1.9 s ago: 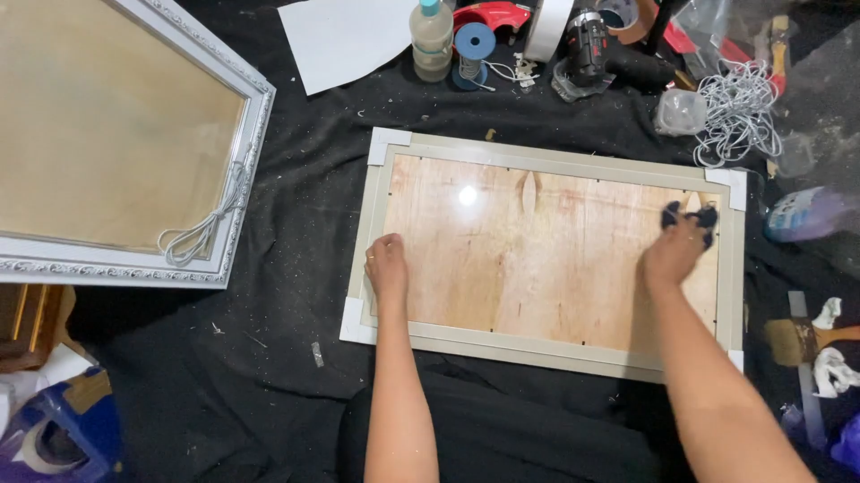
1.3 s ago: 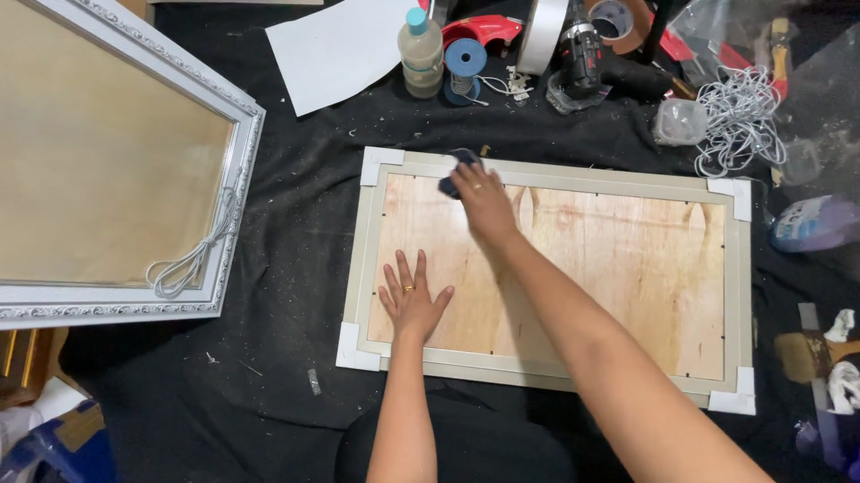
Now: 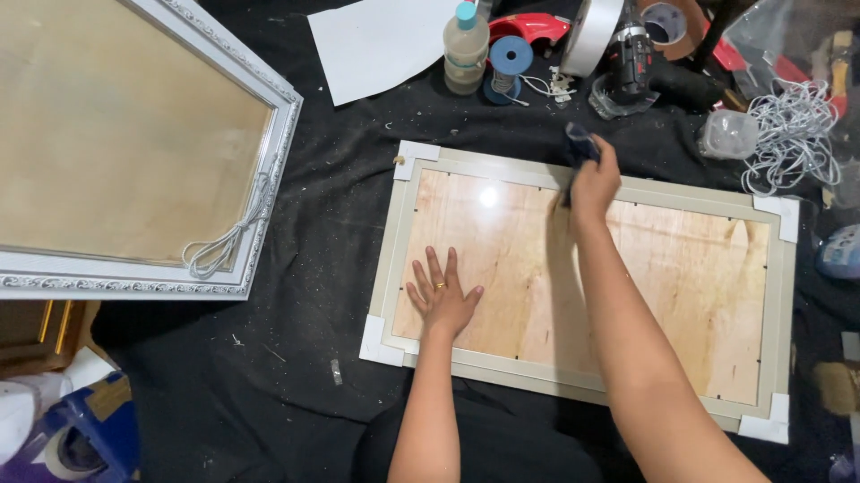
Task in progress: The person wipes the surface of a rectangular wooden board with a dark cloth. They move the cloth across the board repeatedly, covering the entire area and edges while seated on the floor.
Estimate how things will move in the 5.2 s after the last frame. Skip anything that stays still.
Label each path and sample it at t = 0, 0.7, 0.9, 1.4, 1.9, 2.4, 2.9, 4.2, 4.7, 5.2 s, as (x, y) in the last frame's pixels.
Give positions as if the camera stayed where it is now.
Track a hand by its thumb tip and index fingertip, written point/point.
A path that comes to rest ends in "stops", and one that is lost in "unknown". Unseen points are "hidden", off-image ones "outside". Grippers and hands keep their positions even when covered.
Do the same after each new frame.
dark navy cloth: (580, 150) (403, 169) (376, 168) (412, 157) (395, 214) (389, 274) (414, 330) (546, 332) (652, 289) (510, 279)
left hand: (482, 287)/(451, 252) (479, 283)/(452, 256) (477, 286)/(451, 252) (477, 284)/(449, 250) (396, 260)/(403, 257) (290, 304)/(295, 293) (353, 300)/(360, 293) (508, 311)/(488, 296) (503, 306)/(474, 290) (483, 295)/(462, 279)
right hand: (593, 162)/(594, 134) (402, 195)/(380, 182) (405, 186)/(379, 164) (409, 177)/(406, 161) (403, 238)/(384, 223) (389, 303)/(384, 283) (424, 361)/(407, 352) (539, 353)/(524, 323) (649, 306)/(648, 281) (474, 288)/(472, 278)

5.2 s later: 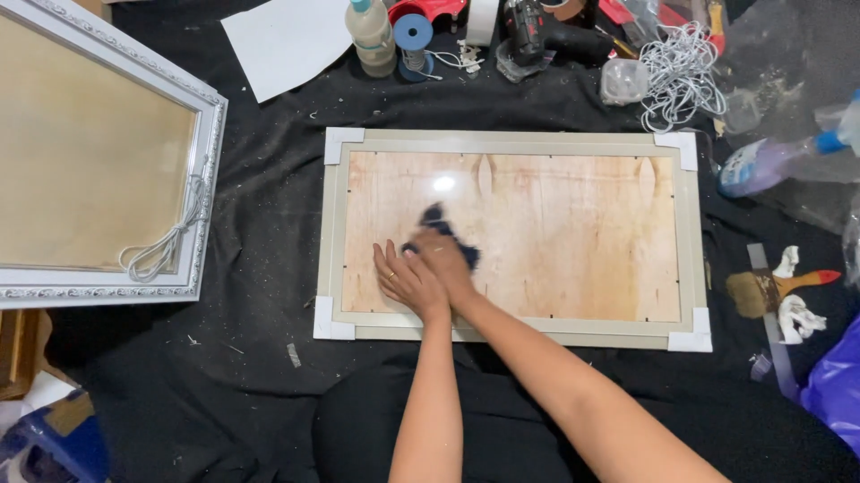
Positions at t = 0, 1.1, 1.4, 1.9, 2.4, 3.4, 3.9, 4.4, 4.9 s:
dark navy cloth: (441, 239) (413, 203) (356, 196) (649, 178) (458, 186) (570, 222) (417, 242) (546, 258) (597, 244)
left hand: (408, 252)/(389, 241) (439, 271)/(417, 246) (438, 272)/(417, 250) (440, 259)/(410, 241) (442, 260)/(411, 239) (378, 241)/(366, 233) (354, 264)/(345, 262) (385, 259)/(374, 253) (403, 271)/(386, 265)
right hand: (407, 252)/(406, 244) (396, 219)/(393, 201) (357, 217)/(345, 192) (634, 191)/(646, 170) (436, 198)/(440, 179) (552, 233)/(561, 216) (427, 257)/(409, 238) (533, 264)/(537, 248) (600, 261)/(595, 238)

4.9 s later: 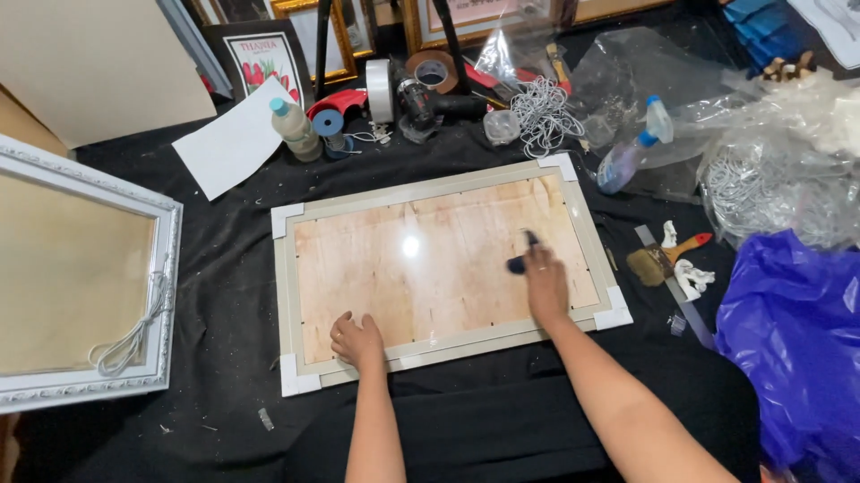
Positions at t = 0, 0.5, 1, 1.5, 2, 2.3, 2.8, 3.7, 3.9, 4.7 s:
dark navy cloth: (528, 256) (449, 305) (569, 249) (457, 272) (472, 259) (471, 256) (480, 260) (494, 260) (486, 258) (502, 260)
left hand: (366, 318)/(350, 317) (399, 316)/(361, 309) (412, 322)/(362, 307) stops
right hand: (534, 270)/(526, 252) (444, 321)/(432, 304) (570, 266)/(572, 250) (460, 256)/(457, 249) (507, 260)/(498, 249) (468, 235)/(487, 244) (518, 231)/(505, 248) (529, 278)/(542, 262) (497, 277)/(499, 257) (516, 243)/(520, 242)

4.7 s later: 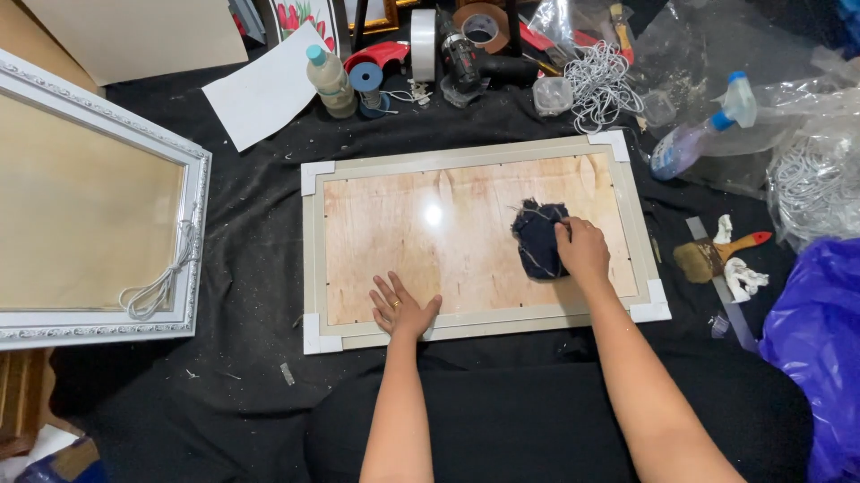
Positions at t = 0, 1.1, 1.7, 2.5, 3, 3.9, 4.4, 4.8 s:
dark navy cloth: (542, 240) (488, 190) (522, 192) (562, 172) (420, 202) (608, 209) (377, 257) (453, 236)
left hand: (442, 298)/(392, 275) (366, 266)/(338, 262) (406, 270)/(381, 256) (410, 273)/(379, 259) (410, 274)/(381, 259) (406, 271)/(376, 257) (346, 264)/(346, 257) (350, 276)/(341, 271)
right hand: (559, 224)/(563, 223) (490, 217)/(485, 191) (494, 218)/(509, 193) (560, 196)/(560, 171) (400, 226)/(396, 203) (579, 223)/(598, 219) (402, 268)/(406, 247) (446, 265)/(443, 236)

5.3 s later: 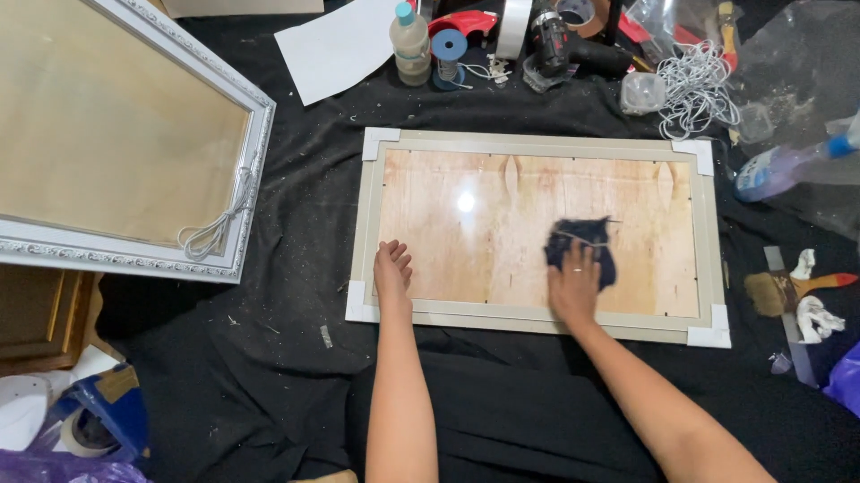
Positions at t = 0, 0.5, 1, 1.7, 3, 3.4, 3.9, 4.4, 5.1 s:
dark navy cloth: (580, 251) (406, 257) (643, 240) (447, 237) (691, 169) (686, 176) (700, 265) (613, 270) (465, 246)
left hand: (382, 243)/(395, 243) (371, 241)/(382, 242) (405, 242)/(401, 245) (408, 229)/(409, 233) (560, 264)/(541, 233) (562, 267)/(543, 234) (551, 281)/(536, 242) (496, 310)/(483, 290) (392, 263)/(389, 262)
right hand: (551, 268)/(565, 255) (390, 300)/(384, 274) (621, 256)/(637, 232) (420, 280)/(416, 254) (683, 179)/(710, 157) (672, 189)/(692, 170) (676, 274)/(702, 260) (579, 288)/(591, 265) (452, 277)/(449, 246)

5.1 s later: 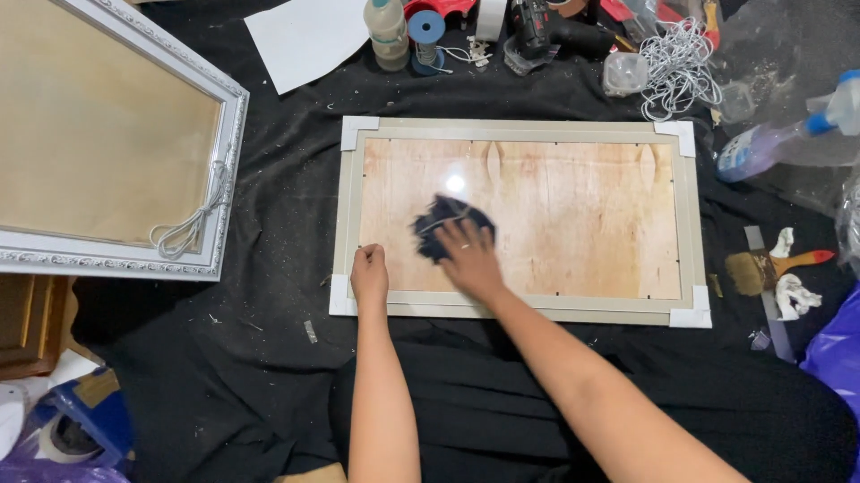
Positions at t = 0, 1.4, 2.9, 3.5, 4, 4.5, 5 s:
dark navy cloth: (453, 229) (562, 183) (544, 128) (607, 157) (539, 167) (369, 173) (607, 195)
left hand: (379, 248)/(376, 247) (429, 233)/(398, 217) (435, 239)/(407, 217) (435, 238)/(407, 216) (435, 238)/(402, 217) (418, 243)/(387, 222) (424, 232)/(392, 218)
right hand: (441, 261)/(437, 229) (543, 208)/(552, 179) (524, 146)/(533, 115) (582, 174)/(600, 146) (510, 190)/(526, 162) (352, 211)/(341, 185) (580, 216)/(598, 189)

